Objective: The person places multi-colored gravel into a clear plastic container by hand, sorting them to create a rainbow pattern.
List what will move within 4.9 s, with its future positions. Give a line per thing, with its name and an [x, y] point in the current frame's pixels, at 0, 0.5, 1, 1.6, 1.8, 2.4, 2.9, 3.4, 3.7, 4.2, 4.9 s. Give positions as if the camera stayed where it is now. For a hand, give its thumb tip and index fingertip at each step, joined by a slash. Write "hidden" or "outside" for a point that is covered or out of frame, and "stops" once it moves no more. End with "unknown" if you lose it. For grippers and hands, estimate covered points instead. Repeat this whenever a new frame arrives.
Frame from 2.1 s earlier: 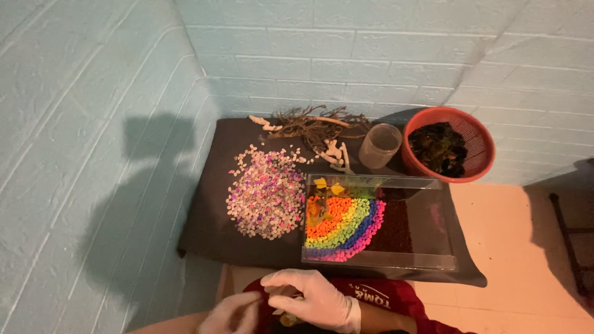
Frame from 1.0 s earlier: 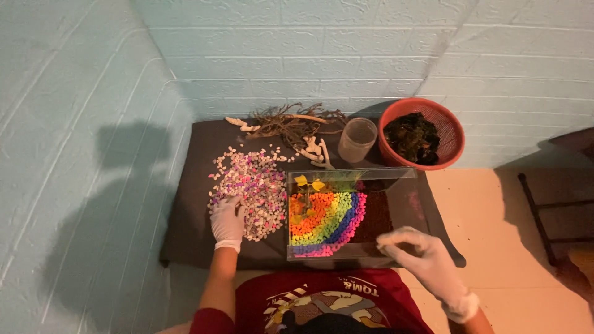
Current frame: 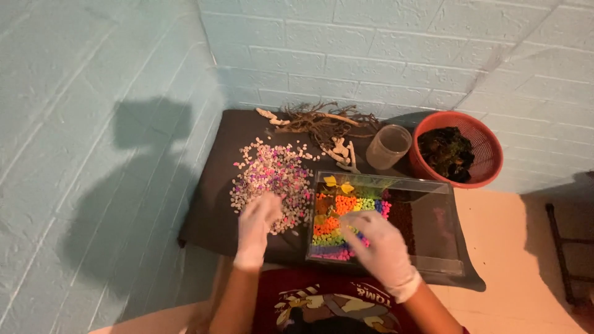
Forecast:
small pink pebble: hidden hidden hidden hidden hidden [325, 197] [355, 210] [357, 199] [357, 199] [357, 200] [360, 203]
left hand: [271, 197]/[274, 193] [280, 199]/[277, 185] [269, 160]/[275, 162] [271, 167]/[272, 170] [270, 169]/[270, 171] [324, 200]/[326, 197] [355, 213]/[356, 205] stops
right hand: [340, 232]/[342, 223] [369, 230]/[369, 220] [368, 227]/[370, 218] [368, 226]/[371, 217] [370, 226]/[373, 218] [360, 207]/[358, 199] [372, 219]/[371, 208] [382, 201]/[383, 200] [383, 200]/[383, 200] [382, 201]/[382, 200] [356, 217]/[353, 205]

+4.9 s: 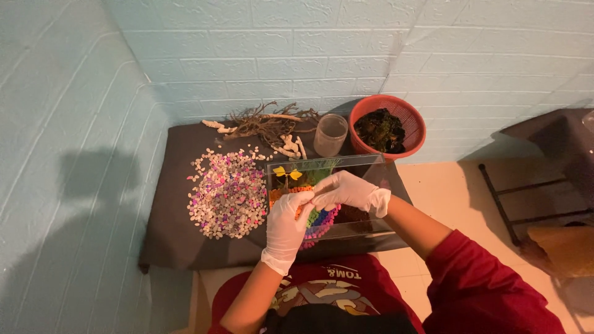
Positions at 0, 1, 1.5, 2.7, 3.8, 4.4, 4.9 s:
left hand: [312, 203]/[310, 193] [307, 195]/[311, 190] [308, 196]/[312, 191] [235, 205]/[235, 200] [287, 215]/[285, 203] [301, 205]/[302, 192] [303, 205]/[303, 191]
right hand: [313, 207]/[309, 196] [349, 176]/[349, 184] [352, 182]/[350, 185] [345, 206]/[350, 202] [303, 217]/[300, 208] [342, 203]/[343, 203] [339, 216]/[341, 212]

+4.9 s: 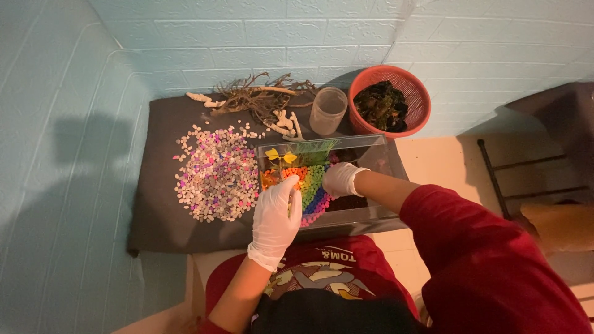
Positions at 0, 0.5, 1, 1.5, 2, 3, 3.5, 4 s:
left hand: [296, 190]/[296, 176] [296, 190]/[296, 176] [295, 192]/[296, 178] [272, 193]/[278, 184] [223, 191]/[227, 187] [222, 187]/[222, 186] [223, 182]/[223, 175] [224, 183]/[226, 176]
right hand: [334, 196]/[336, 191] [331, 198]/[333, 193] [336, 200]/[342, 190] [334, 187]/[338, 188] [416, 183]/[408, 188] [345, 287]/[349, 296] unknown

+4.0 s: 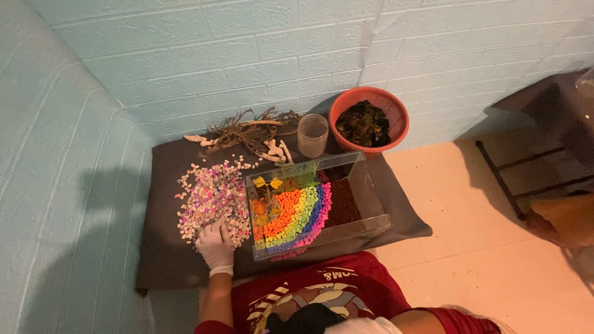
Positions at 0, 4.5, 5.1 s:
left hand: [221, 225]/[223, 218] [219, 197]/[209, 199] [211, 196]/[213, 200]

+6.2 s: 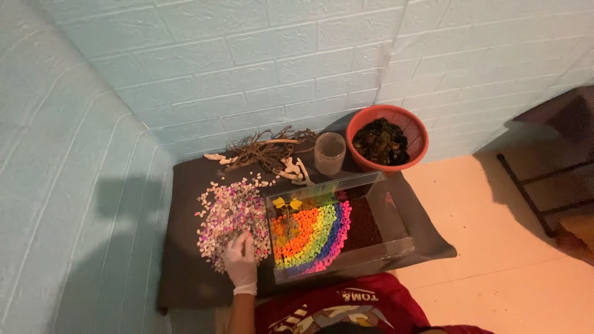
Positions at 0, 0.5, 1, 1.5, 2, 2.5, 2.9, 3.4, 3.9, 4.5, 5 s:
left hand: [248, 239]/[248, 232] [243, 241]/[244, 236] [304, 274]/[304, 264] [303, 237]/[306, 224] [308, 235]/[307, 226] [311, 238]/[308, 239] [316, 246]/[311, 245] [312, 236]/[307, 241] stops

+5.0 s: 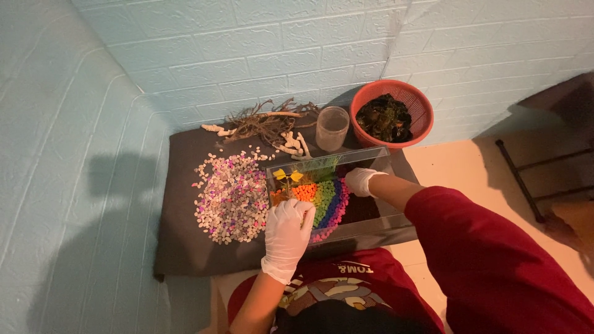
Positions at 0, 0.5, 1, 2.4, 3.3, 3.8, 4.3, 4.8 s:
left hand: [312, 208]/[308, 214] [287, 208]/[288, 206] [228, 205]/[226, 201] [245, 208]/[250, 206] [236, 226]/[236, 225] [243, 224]/[242, 220] [261, 203]/[252, 183] [275, 190]/[262, 183]
right hand: [355, 192]/[360, 192] [358, 189]/[361, 193] [347, 212]/[348, 209] [328, 216]/[321, 215] [328, 239]/[329, 232] [331, 211]/[338, 209] [350, 210]/[353, 205] [351, 209]/[352, 206]

